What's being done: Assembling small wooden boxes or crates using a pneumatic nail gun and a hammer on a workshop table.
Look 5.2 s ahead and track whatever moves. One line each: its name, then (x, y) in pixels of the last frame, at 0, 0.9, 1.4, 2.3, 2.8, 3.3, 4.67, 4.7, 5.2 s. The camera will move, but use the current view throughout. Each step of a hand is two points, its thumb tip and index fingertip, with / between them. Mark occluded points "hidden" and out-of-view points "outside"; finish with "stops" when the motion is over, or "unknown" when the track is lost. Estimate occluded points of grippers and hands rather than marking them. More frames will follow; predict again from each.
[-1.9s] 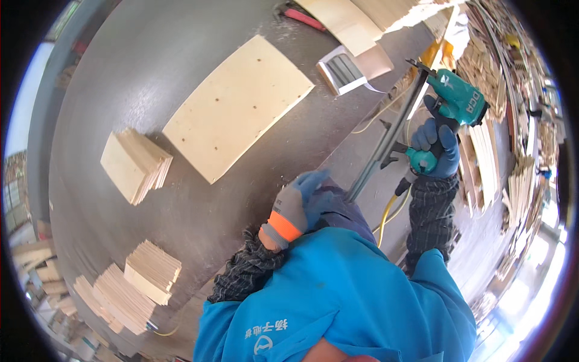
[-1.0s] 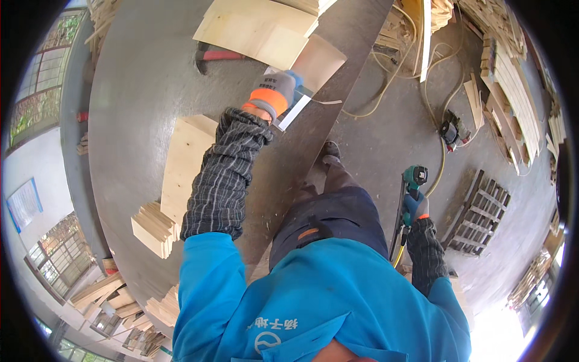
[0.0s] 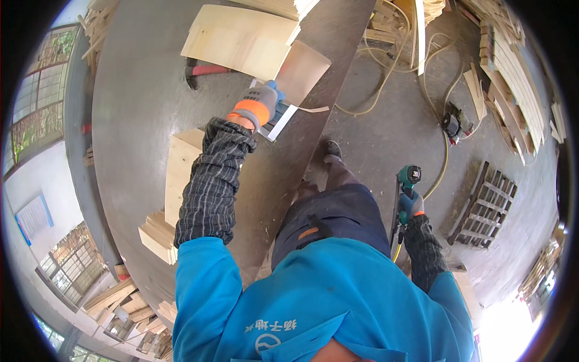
teal pneumatic nail gun: (405, 190) (407, 188) (406, 187) (434, 279) (398, 306) (381, 313) (384, 291) (385, 284) (379, 233)
strip of metal nails: hidden (268, 93) (269, 97) (285, 214) (315, 267) (340, 299) hidden hidden hidden
left hand: (270, 99)/(279, 96) (265, 90)/(270, 84) (282, 98)/(282, 86) (293, 228)/(305, 213) (308, 279)/(325, 264) (331, 313)/(338, 294) (361, 280)/(361, 266) (365, 271)/(365, 257) (307, 232)/(329, 215)
right hand: (404, 195)/(403, 195) (406, 191)/(405, 191) (403, 193)/(401, 193) (422, 296)/(419, 282) (397, 327)/(395, 285) (386, 334)/(377, 299) (395, 307)/(382, 282) (397, 299)/(383, 273) (390, 248)/(376, 223)

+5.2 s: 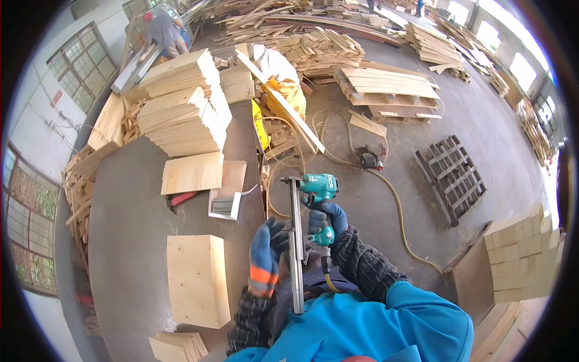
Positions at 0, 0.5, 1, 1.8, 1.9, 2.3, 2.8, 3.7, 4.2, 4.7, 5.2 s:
teal pneumatic nail gun: (313, 203) (322, 190) (329, 194) (267, 241) (256, 241) (221, 231) (216, 232) (221, 226) (228, 261) (227, 296) (227, 303)
left hand: (267, 228)/(280, 221) (278, 260)/(260, 240) (280, 238)/(265, 226) (223, 309)/(205, 304) (221, 309)/(204, 304) (222, 311)/(204, 305) (224, 313)/(205, 306) (222, 311)/(204, 304) (224, 309)/(205, 306) stops
right hand: (330, 205)/(307, 200) (336, 195)/(314, 186) (338, 195)/(335, 204) (274, 245)/(276, 249) (266, 248)/(265, 248) (225, 234)/(226, 234) (223, 237)/(222, 236) (225, 229)/(225, 228) (235, 267)/(231, 263) (234, 302)/(232, 296) (234, 308)/(236, 304)

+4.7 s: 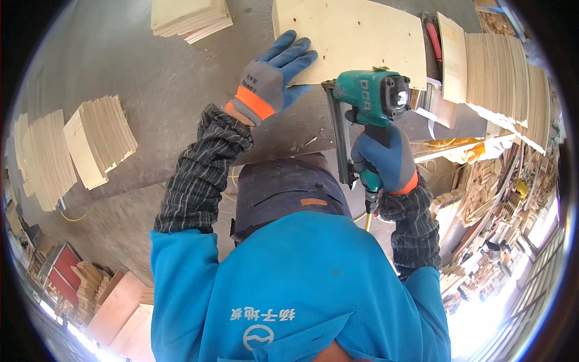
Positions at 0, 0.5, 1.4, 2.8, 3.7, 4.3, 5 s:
teal pneumatic nail gun: (364, 119) (347, 115) (368, 117) (423, 149) (370, 214) (373, 207) (398, 193)
plywood box: (351, 42) (339, 40) (341, 39) (349, 41) (360, 55) (335, 89) (384, 31)
left hand: (305, 82)/(316, 54) (305, 84)/(319, 54) (310, 82)/(318, 54) (306, 82)/(314, 55) (330, 21)/(311, 11) (265, 135)/(260, 97) (353, 87)/(348, 55)
right hand: (364, 141)/(353, 119) (346, 134)/(339, 123) (364, 135)/(357, 116) (423, 159)/(416, 140) (363, 219)/(361, 219) (367, 211)/(365, 210) (394, 197)/(394, 197)

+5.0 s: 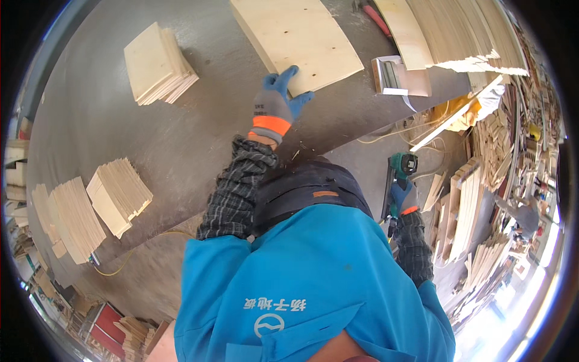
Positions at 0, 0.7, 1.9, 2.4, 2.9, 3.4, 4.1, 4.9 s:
teal pneumatic nail gun: (399, 178) (393, 146) (344, 111) (345, 109) (335, 108) (340, 107) (357, 99) (378, 95)
plywood box: (299, 38) (303, 47) stops
right hand: (396, 183)/(396, 184) (391, 161)/(393, 164) (346, 126)/(342, 116) (350, 127)/(343, 121) (339, 124)/(331, 113) (344, 122)/(335, 112) (361, 113)/(351, 104) (380, 108)/(370, 99)

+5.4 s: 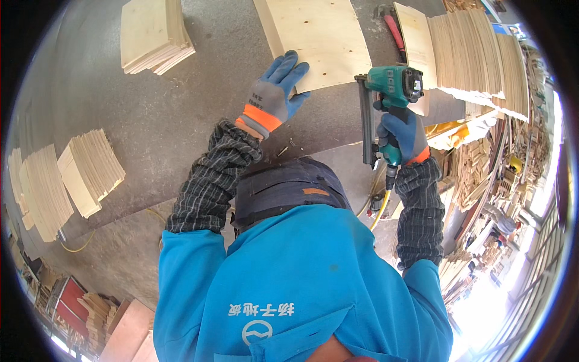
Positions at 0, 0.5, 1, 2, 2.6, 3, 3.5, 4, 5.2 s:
teal pneumatic nail gun: (387, 107) (397, 106) (403, 110) (354, 140) (376, 142) (379, 155) (383, 143) (377, 101) (402, 120)
plywood box: (317, 41) (318, 41) (316, 41) (311, 35) (305, 38) (318, 44) (316, 43) (311, 41) (304, 40)
left hand: (306, 92)/(306, 66) (307, 92)/(306, 66) (305, 92)/(306, 66) outside (272, 90)/(242, 63) (293, 96)/(273, 64) (327, 79)/(325, 60) (327, 78)/(326, 61) (315, 81)/(315, 62)
right hand: (388, 117)/(378, 106) (401, 113)/(391, 102) (404, 119)/(397, 113) (353, 150)/(352, 144) (373, 152)/(371, 150) (376, 163)/(374, 160) (382, 154)/(379, 151) (382, 115)/(374, 109) (403, 132)/(395, 117)

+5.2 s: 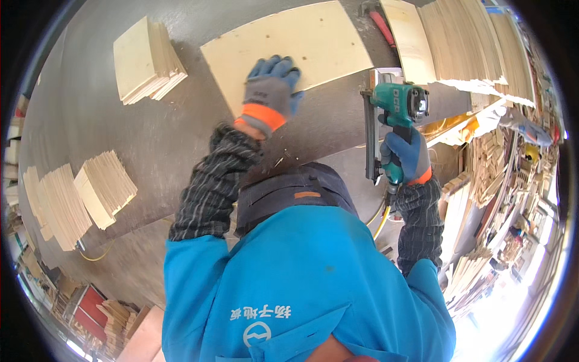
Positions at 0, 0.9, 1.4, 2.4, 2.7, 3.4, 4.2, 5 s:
teal pneumatic nail gun: (391, 123) (388, 106) (387, 105) (379, 106) (379, 108) (373, 110) (369, 111) (363, 109)
plywood box: (285, 52) (276, 58) stops
left hand: (301, 92)/(298, 73) (320, 88)/(322, 68) stops
right hand: (391, 135)/(384, 120) (389, 117)/(380, 105) (389, 116)/(379, 105) (380, 117)/(371, 106) (380, 118)/(371, 107) (375, 122)/(365, 109) (370, 122)/(361, 111) (365, 120)/(356, 111)

